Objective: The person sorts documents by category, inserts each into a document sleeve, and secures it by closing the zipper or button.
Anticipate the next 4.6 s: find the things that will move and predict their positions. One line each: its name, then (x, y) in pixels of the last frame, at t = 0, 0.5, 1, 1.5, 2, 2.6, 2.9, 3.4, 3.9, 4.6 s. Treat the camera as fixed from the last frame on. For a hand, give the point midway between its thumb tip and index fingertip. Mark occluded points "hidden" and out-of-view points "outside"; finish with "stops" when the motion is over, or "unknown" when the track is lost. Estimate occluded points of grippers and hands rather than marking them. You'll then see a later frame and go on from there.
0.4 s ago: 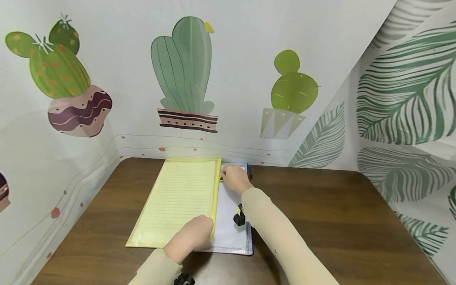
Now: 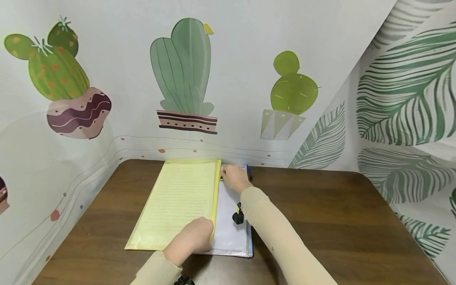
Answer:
yellow zippered document sleeve: (180, 202) (180, 202) (181, 202) (181, 201) (182, 202) (183, 204) (182, 204) (181, 204) (170, 205) (154, 207)
left hand: (206, 243) (206, 244) (206, 243) (206, 244) (208, 245) (208, 234) (214, 216) (217, 209) (207, 209) (192, 210)
right hand: (223, 175) (223, 171) (225, 169) (227, 165) (232, 167) (241, 177) (248, 184) (253, 197) (252, 201) (270, 200)

